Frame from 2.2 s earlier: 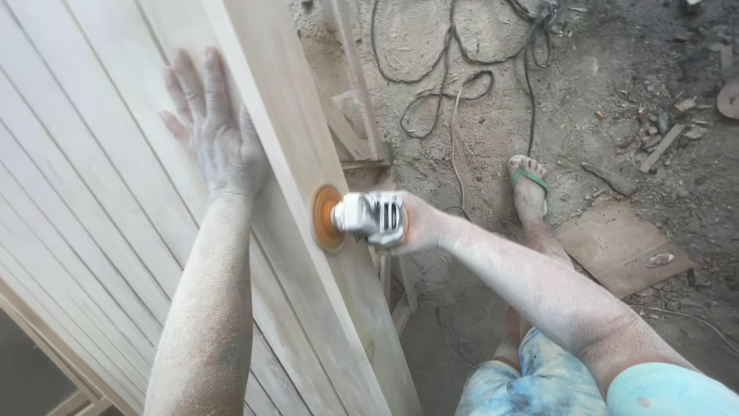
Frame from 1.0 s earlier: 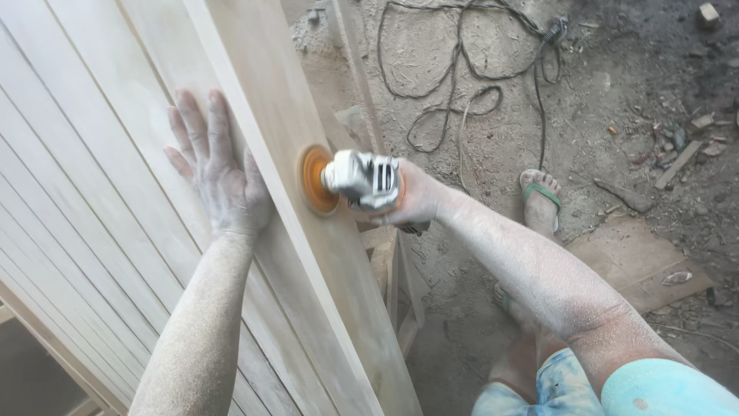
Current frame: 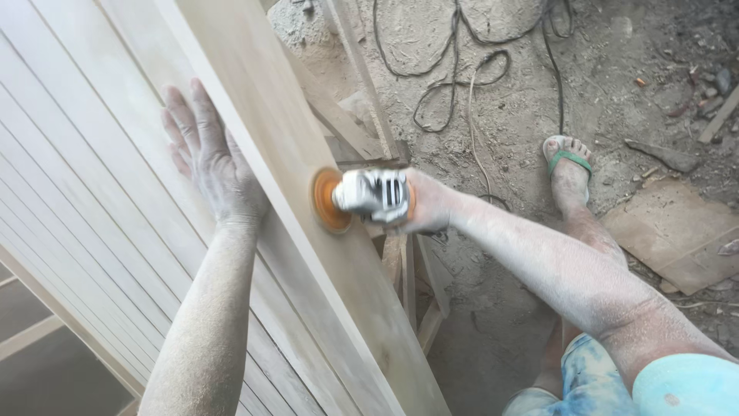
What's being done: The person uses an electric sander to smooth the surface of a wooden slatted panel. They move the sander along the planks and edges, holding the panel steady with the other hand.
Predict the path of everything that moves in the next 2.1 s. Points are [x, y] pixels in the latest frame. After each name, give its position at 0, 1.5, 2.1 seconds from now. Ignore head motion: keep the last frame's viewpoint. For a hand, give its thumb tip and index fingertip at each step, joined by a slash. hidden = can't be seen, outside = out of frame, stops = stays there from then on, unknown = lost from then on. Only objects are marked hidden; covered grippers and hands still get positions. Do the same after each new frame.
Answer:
orange and silver electric disc sander: [379, 196] [439, 342] [428, 287]
right hand: [379, 230]/[360, 198] [441, 359]/[431, 340] [430, 313]/[417, 289]

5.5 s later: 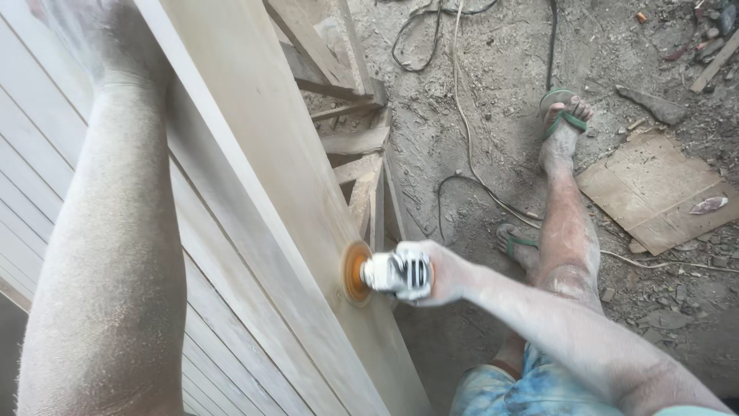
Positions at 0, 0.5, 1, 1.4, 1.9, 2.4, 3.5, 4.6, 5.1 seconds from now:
orange and silver electric disc sander: [402, 274] [365, 199] [375, 195] [333, 25] [338, 70] [351, 123] outside outside outside
right hand: [401, 277]/[395, 272] [361, 188]/[337, 192] [370, 189]/[345, 192] [336, 81]/[307, 21] [337, 93]/[314, 72] [346, 137]/[323, 130] outside outside outside

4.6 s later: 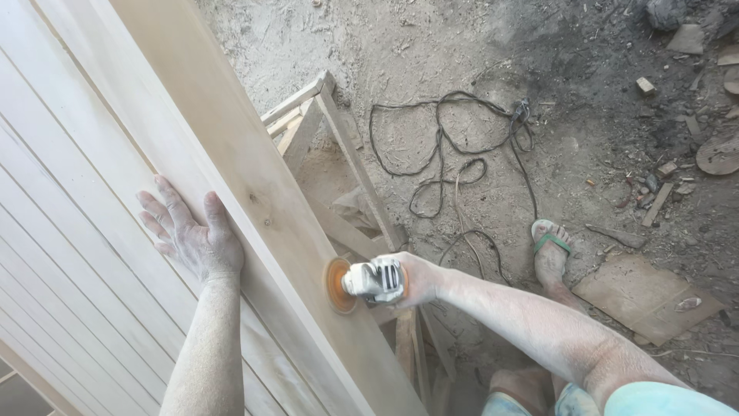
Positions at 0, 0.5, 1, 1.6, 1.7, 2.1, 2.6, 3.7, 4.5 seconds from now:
orange and silver electric disc sander: [379, 281] [338, 188] [396, 320] [349, 183] [353, 168] [632, 263] outside outside [416, 341]
left hand: [221, 193]/[160, 183] [220, 194]/[161, 184] [217, 195]/[159, 186] [228, 197]/[169, 187] [231, 192]/[167, 180] [239, 211]/[204, 198] [417, 411]/[365, 410] outside [262, 220]/[226, 192]
right hand: [379, 287]/[360, 280] [341, 228]/[320, 195] [397, 343]/[386, 323] [349, 213]/[332, 177] [352, 199]/[339, 170] [634, 268]/[610, 232] outside outside [412, 372]/[401, 345]

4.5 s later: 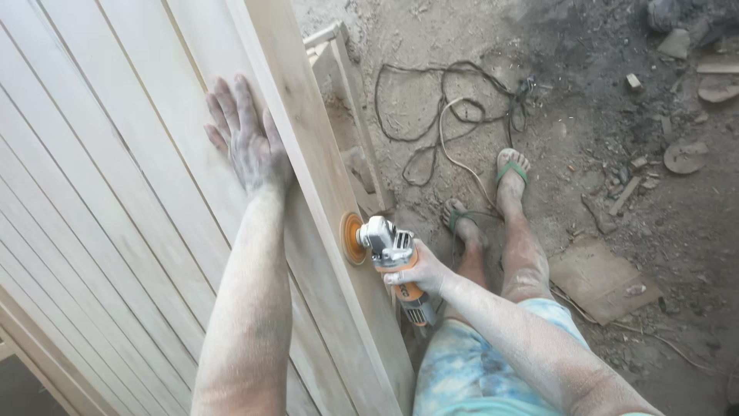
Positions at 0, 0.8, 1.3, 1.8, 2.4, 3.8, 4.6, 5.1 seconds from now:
orange and silver electric disc sander: [395, 258] [381, 211] [393, 243] [373, 179] [374, 182] [362, 150] [374, 210] [329, 65]
left hand: [267, 118]/[236, 84] [262, 111]/[234, 80] [265, 115]/[234, 81] [268, 117]/[236, 82] [269, 114]/[238, 79] [277, 114]/[243, 77] [271, 116]/[241, 81] outside
right hand: [388, 283]/[380, 262] [373, 225]/[369, 205] [385, 260]/[379, 239] [369, 196]/[364, 179] [368, 201]/[365, 183] [355, 174]/[352, 151] [365, 225]/[358, 197] [320, 89]/[311, 61]

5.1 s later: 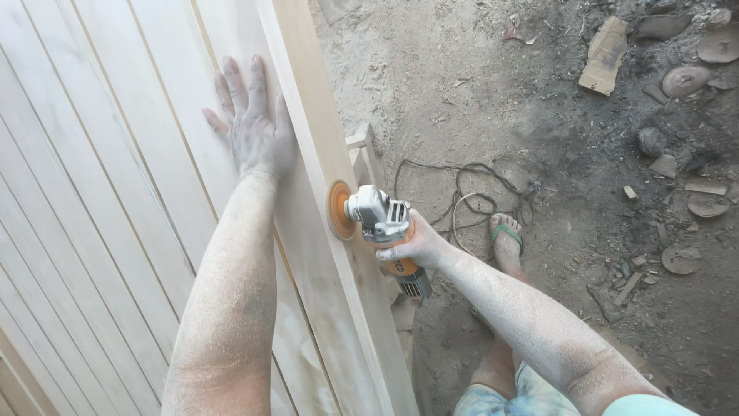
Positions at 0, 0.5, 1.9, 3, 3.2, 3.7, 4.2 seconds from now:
orange and silver electric disc sander: [389, 232] [346, 84] [407, 298] [401, 278] [412, 310] [385, 169] [386, 170]
left hand: [285, 99]/[258, 61] [286, 107]/[256, 64] [277, 92]/[248, 54] [275, 82]/[245, 51] [274, 82]/[247, 51] [277, 87]/[247, 50] [278, 80]/[255, 51]
right hand: [381, 254]/[373, 225] [339, 101]/[332, 78] [401, 319]/[387, 283] [402, 307]/[387, 276] [411, 331]/[395, 304] [378, 191]/[369, 158] [381, 199]/[371, 165]

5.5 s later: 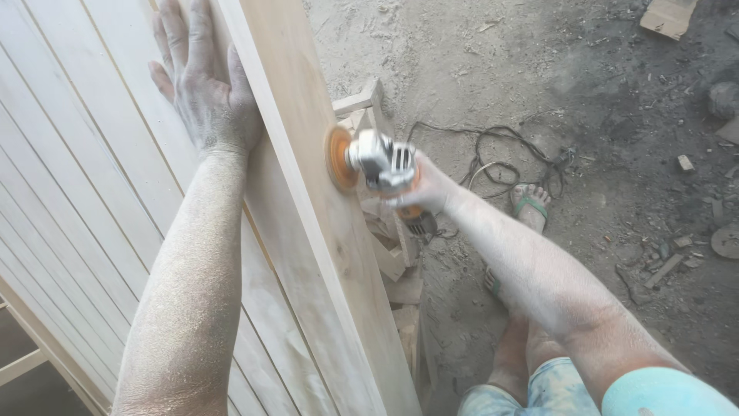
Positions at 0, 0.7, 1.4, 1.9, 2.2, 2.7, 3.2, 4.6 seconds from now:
orange and silver electric disc sander: [390, 171] [387, 201] [405, 300] [364, 148] [395, 269] [393, 243] [354, 36] outside
left hand: [242, 44]/outside [238, 31]/outside [241, 34]/outside [245, 37]/outside [246, 33]/outside [245, 38]/outside [243, 54]/[202, 2] [240, 74]/[203, 40]
right hand: [382, 198]/[370, 162] [384, 191]/[361, 186] [400, 332]/[379, 299] [366, 201]/[349, 162] [391, 281]/[374, 259] [389, 246]/[365, 241] [348, 77]/[335, 42] outside

